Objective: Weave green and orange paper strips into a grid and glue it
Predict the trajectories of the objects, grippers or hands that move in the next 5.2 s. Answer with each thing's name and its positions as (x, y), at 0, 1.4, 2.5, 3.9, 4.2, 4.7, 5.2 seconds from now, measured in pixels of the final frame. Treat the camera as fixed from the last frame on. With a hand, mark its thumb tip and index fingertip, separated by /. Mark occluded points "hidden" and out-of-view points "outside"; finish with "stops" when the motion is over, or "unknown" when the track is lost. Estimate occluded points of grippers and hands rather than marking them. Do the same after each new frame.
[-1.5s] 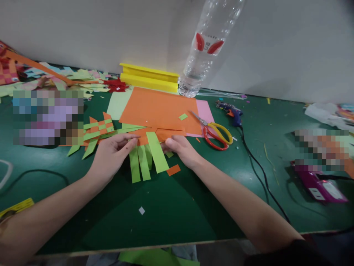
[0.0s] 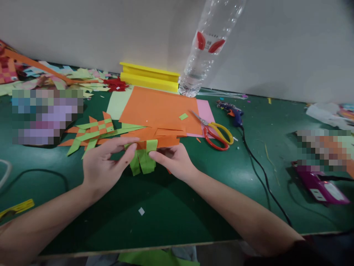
green and orange paper strip weave: (145, 154) (144, 158) (147, 158) stops
left hand: (133, 143)/(137, 142) (133, 143)/(136, 141) (139, 141)/(138, 139) (141, 143)/(142, 137) stops
right hand: (147, 158)/(148, 156) (147, 156)/(155, 163) (148, 153)/(148, 150) (147, 155)/(150, 158) (147, 155)/(150, 157) (147, 155)/(156, 161) (148, 153)/(156, 158)

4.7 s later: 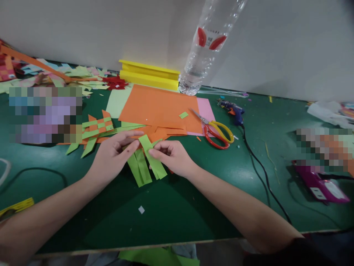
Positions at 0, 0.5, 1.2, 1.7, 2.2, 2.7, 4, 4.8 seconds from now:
right hand: (147, 154)/(156, 159) (148, 151)/(156, 157) (145, 157)/(154, 158) (147, 148)/(151, 149) (146, 151)/(156, 153) (146, 150)/(157, 152) (149, 151)/(152, 150) (153, 146)/(158, 147)

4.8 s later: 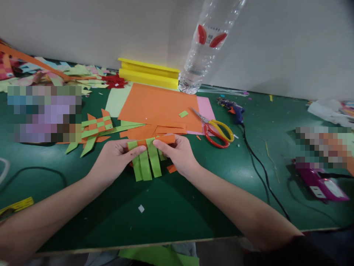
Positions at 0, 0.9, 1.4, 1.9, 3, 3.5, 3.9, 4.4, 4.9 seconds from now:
green and orange paper strip weave: (146, 155) (144, 155) (144, 157) (143, 166) (143, 171) (153, 166) (155, 167) (153, 163) (150, 170)
left hand: (148, 147)/(148, 151) (148, 148)/(144, 155) (149, 150)/(145, 156) (151, 159)/(142, 166) (154, 160)/(131, 168) (148, 154)/(141, 167) (143, 151)/(151, 144) (139, 149)/(147, 140) (137, 146)/(139, 135)
right hand: (153, 145)/(158, 146) (153, 143)/(159, 148) (151, 146)/(158, 149) (154, 143)/(152, 149) (145, 156)/(149, 157) (155, 151)/(156, 151) (157, 152)/(158, 152) (156, 149)/(161, 151) (153, 154)/(156, 155)

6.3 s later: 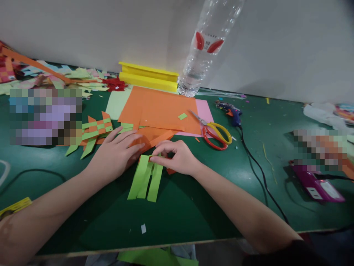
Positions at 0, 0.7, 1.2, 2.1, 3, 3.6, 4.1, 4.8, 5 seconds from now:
green and orange paper strip weave: (147, 176) (145, 176) (145, 179) (155, 160) (161, 165) (181, 154) stops
folded orange paper strip: hidden hidden (140, 151) (131, 147) (130, 147) (160, 178) (147, 174) (145, 165) (143, 169)
left hand: (137, 150)/(145, 149) (138, 151)/(145, 150) (145, 147)/(146, 141) (131, 137)/(130, 140) (130, 133)/(130, 138) (156, 177)/(166, 174) (142, 171)/(136, 180) (148, 158)/(149, 162) (146, 157)/(150, 158)
right hand: (150, 161)/(152, 161) (150, 160)/(154, 161) (149, 163)/(153, 164) (160, 145)/(161, 146) (162, 149)/(164, 150) (185, 132)/(184, 140) (184, 131)/(183, 138) stops

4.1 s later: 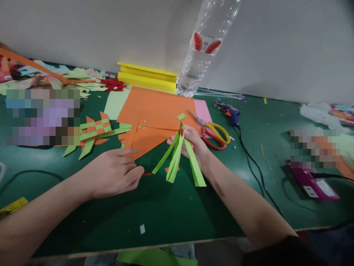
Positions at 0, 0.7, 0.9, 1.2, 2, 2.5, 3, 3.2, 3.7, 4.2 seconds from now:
green and orange paper strip weave: (178, 151) (179, 151) (179, 151) (178, 151) (177, 147) (161, 171) (160, 170) (159, 167) (159, 172) (159, 173)
folded orange paper strip: (145, 174) (144, 165) (142, 169) (141, 171) (153, 164) (146, 162) (146, 163) (145, 161) (150, 158) (158, 156)
left hand: (140, 171)/(134, 180) (146, 158)/(148, 162) (145, 158)/(149, 158) (145, 158)/(149, 160) (144, 158)/(145, 163) (144, 158)/(148, 161) (143, 158)/(147, 162) (141, 158)/(145, 162) (142, 156)/(146, 156) (146, 164)/(150, 158)
right hand: (183, 131)/(181, 138) (182, 129)/(181, 137) (182, 129)/(181, 137) (182, 129)/(180, 136) (182, 129)/(182, 136) (158, 158)/(160, 156) (156, 157)/(158, 154) (156, 154)/(158, 148) (150, 167)/(152, 158) (153, 177)/(155, 163)

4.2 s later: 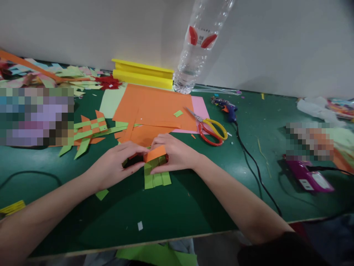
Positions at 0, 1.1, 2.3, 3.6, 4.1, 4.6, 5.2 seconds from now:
folded orange paper strip: (154, 154) (154, 154) (154, 147) (163, 160) (163, 158) (160, 158) (147, 159)
left hand: (143, 162)/(147, 156) (142, 162)/(146, 158) (144, 168)/(144, 170) (146, 161)/(145, 161) (145, 159)/(147, 158) (145, 161)/(149, 147) (145, 163)/(147, 150)
right hand: (150, 175)/(152, 160) (152, 161)/(151, 157) (153, 145)/(148, 150) (153, 145)/(148, 149) (155, 141)/(150, 144) (160, 146)/(152, 144) (152, 161)/(150, 149)

